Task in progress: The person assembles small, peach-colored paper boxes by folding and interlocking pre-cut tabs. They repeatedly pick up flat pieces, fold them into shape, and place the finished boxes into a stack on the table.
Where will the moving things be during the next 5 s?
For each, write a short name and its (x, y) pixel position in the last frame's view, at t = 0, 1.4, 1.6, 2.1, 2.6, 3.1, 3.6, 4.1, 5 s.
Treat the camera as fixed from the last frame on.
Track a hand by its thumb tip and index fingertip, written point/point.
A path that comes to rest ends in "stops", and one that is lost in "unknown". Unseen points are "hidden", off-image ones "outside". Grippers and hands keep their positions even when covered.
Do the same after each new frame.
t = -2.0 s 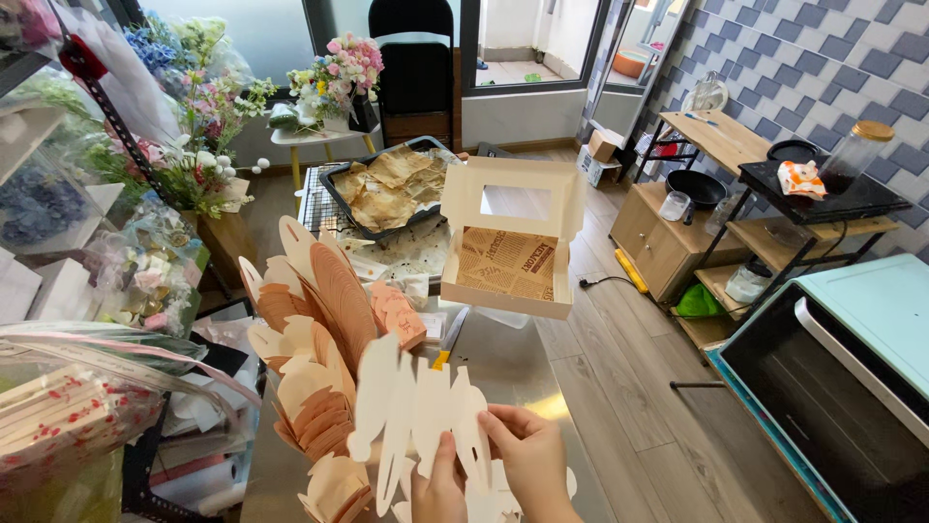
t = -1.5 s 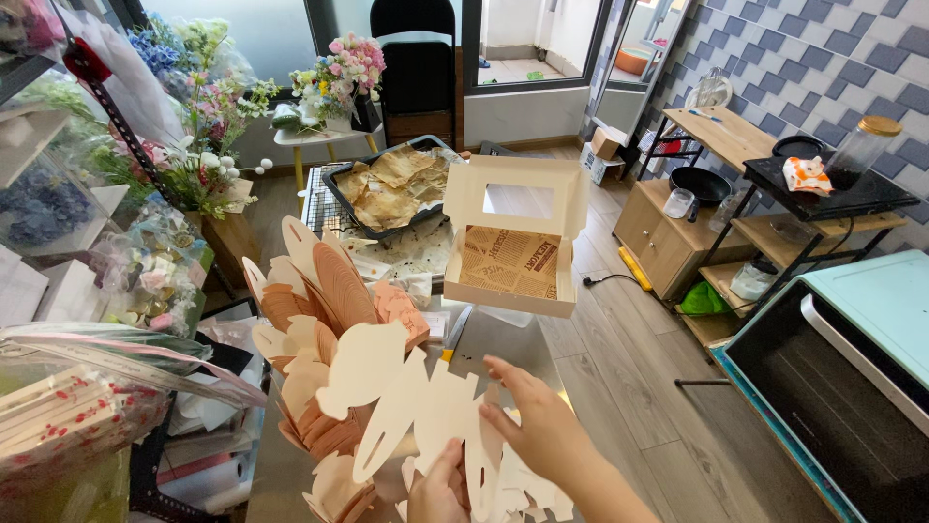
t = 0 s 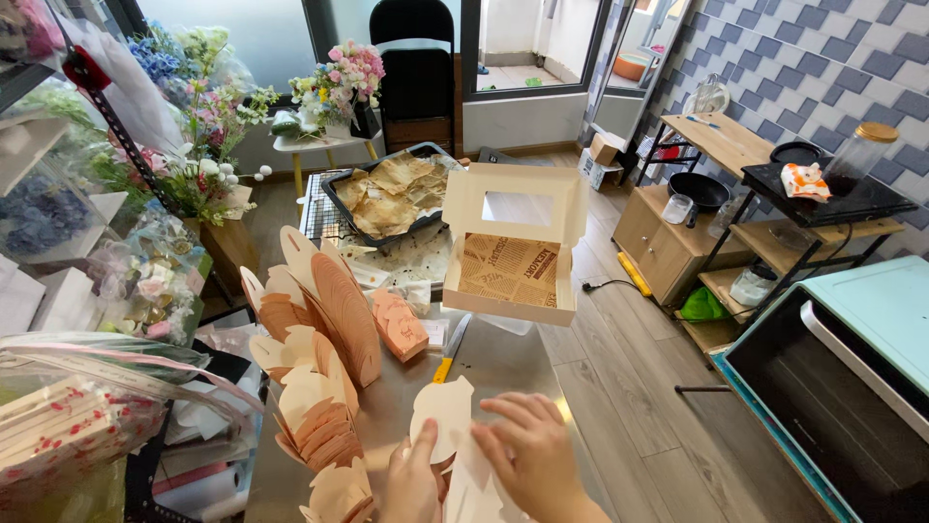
peach paper box: (457, 443) (483, 446) (465, 463) (464, 492) (489, 488) (491, 485) (488, 481) (515, 468) (514, 457)
left hand: (430, 422)/(444, 414) (385, 441)/(420, 405) (414, 461)/(427, 411) (427, 445)/(425, 406) outside/(457, 475) outside/(484, 494) outside/(481, 499) (497, 446)/(509, 424) (496, 440)/(503, 430)
right hand: (475, 429)/(488, 429) (530, 425)/(529, 414) (518, 423)/(514, 414) (513, 445)/(505, 424) (518, 455)/(499, 435) (519, 439)/(504, 424) (519, 447)/(504, 429) (569, 468)/(558, 430) (569, 446)/(555, 422)

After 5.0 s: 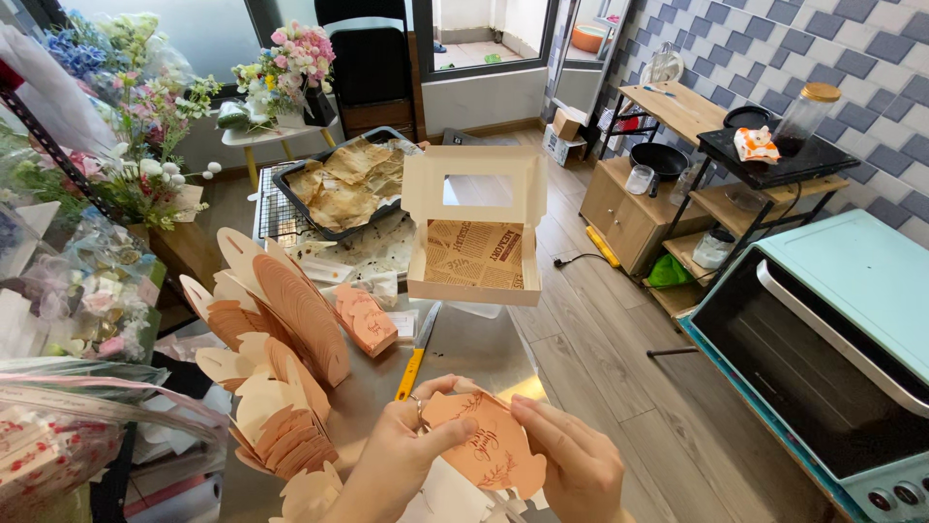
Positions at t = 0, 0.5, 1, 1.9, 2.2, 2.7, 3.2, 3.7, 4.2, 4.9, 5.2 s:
peach paper box: (485, 443) (470, 440) (477, 435) (457, 480) (456, 472) (463, 447) (426, 453) (314, 497) (312, 495) (309, 485) (307, 480)
left hand: (465, 428)/(474, 417) (454, 413)/(456, 386) (445, 407)/(445, 398) (459, 446)/(452, 436) (445, 434)/(445, 435) (485, 468)/(448, 458) (420, 445)/(395, 445) outside/(259, 486) (338, 520)/(294, 485) (338, 514)/(305, 490) (337, 515)/(304, 483)
right hand: (538, 426)/(522, 404) (521, 430)/(519, 418) (515, 435)/(510, 402) (477, 459)/(500, 454) (474, 431)/(482, 422) (474, 435)/(470, 423) (431, 481)/(439, 402) (346, 507)/(299, 477) (324, 508)/(316, 494) (333, 501)/(310, 487) (318, 511)/(300, 499)

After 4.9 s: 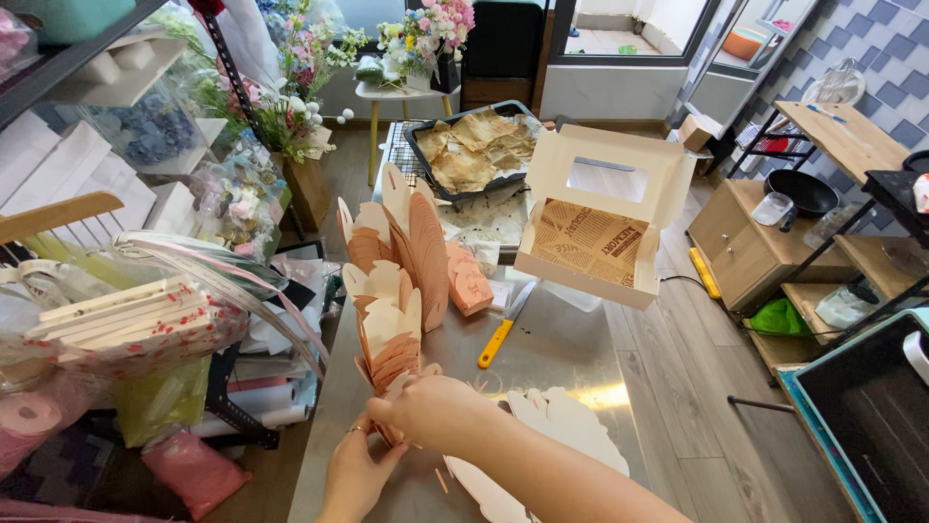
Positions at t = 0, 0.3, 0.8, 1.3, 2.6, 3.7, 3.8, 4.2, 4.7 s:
peach paper box: (559, 430) (559, 430) (522, 452) (562, 443) (575, 482) (501, 361) (506, 354) (508, 350) (554, 412)
left hand: (406, 445)/(381, 414) (403, 446)/(381, 408) (388, 430)/(340, 394) (531, 425)/(481, 356) (525, 425)/(546, 416) (529, 413)/(528, 403) (527, 412)/(526, 400) (525, 405)/(520, 400) (484, 386)/(510, 387)
right hand: (411, 432)/(394, 412) (395, 435)/(382, 420) (546, 439)/(591, 395) (588, 410)/(587, 387) (574, 442)/(573, 430) (568, 391)/(575, 379) (558, 404)/(570, 391) (554, 402)/(561, 385) (572, 393)/(572, 380)

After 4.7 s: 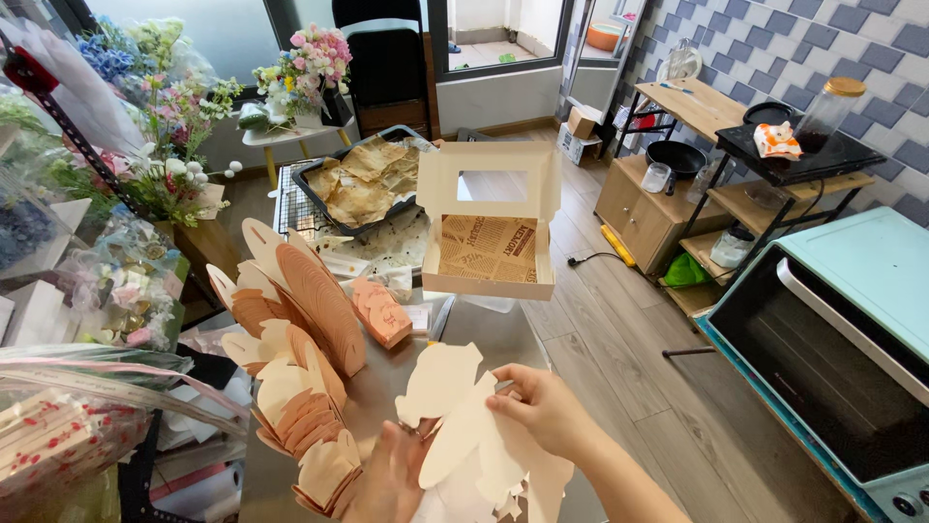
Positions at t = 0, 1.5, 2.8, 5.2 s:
peach paper box: (472, 424) (675, 478) hidden (729, 437)
glass door of the mint-green oven: (816, 369) (816, 369) (822, 375) (646, 371)
left hand: (410, 416)/(440, 407) (653, 436)/(664, 450) (745, 386)/(749, 390) (726, 410)/(732, 414)
right hand: (489, 400)/(490, 385) (702, 470)/(699, 457) unknown

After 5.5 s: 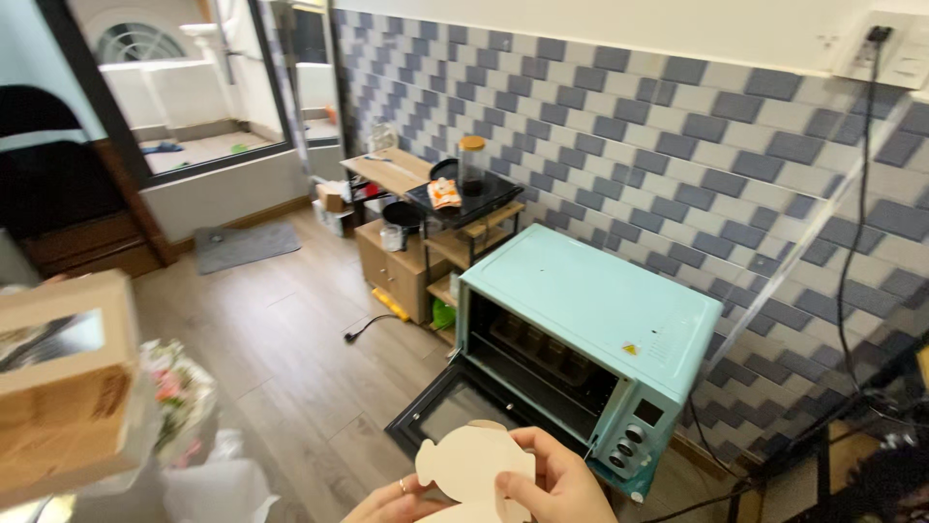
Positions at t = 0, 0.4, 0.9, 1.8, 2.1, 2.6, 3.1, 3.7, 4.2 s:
peach paper box: (476, 472) outside outside outside outside outside outside outside outside
left hand: (449, 469)/(468, 465) outside outside outside outside outside outside outside outside
right hand: (504, 479)/(499, 445) outside/(300, 502) outside/(224, 497) outside outside outside outside outside outside

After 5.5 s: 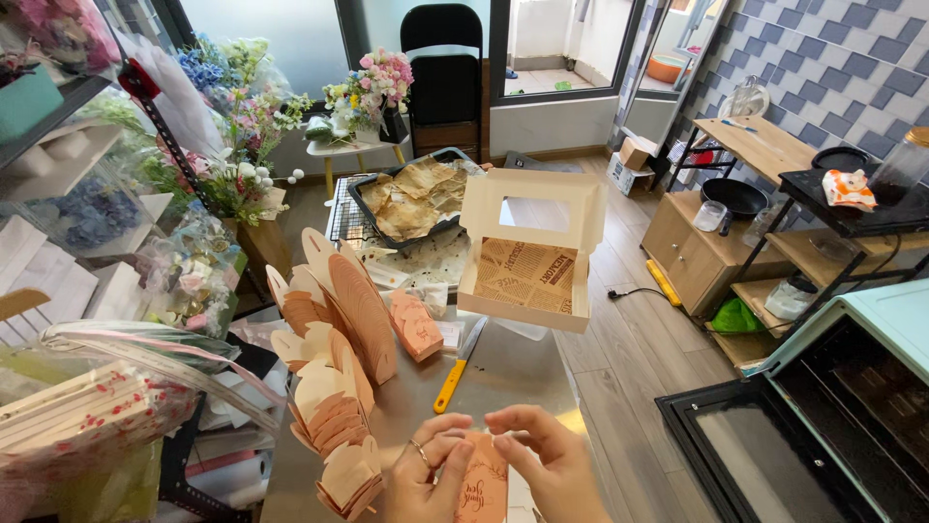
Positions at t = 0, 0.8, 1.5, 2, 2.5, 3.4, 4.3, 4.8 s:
peach paper box: (482, 477) (467, 463) (417, 439) (349, 460) (351, 482) stops
peach paper box: hidden (405, 511) (405, 511) (405, 511) (405, 511) (464, 493) (504, 496) (507, 479)
left hand: (465, 444)/(468, 444) (471, 467)/(448, 458) (316, 463)/(322, 444) (384, 518)/(328, 475) (380, 505)/(351, 479) outside/(310, 519) outside/(448, 460) (489, 461)/(499, 456)
right hand: (500, 439)/(495, 420) (474, 450)/(469, 429) (402, 481)/(421, 388) (342, 474)/(331, 456) (358, 497)/(349, 478) (514, 483)/(545, 425) (532, 477)/(522, 436) (524, 465)/(536, 406)

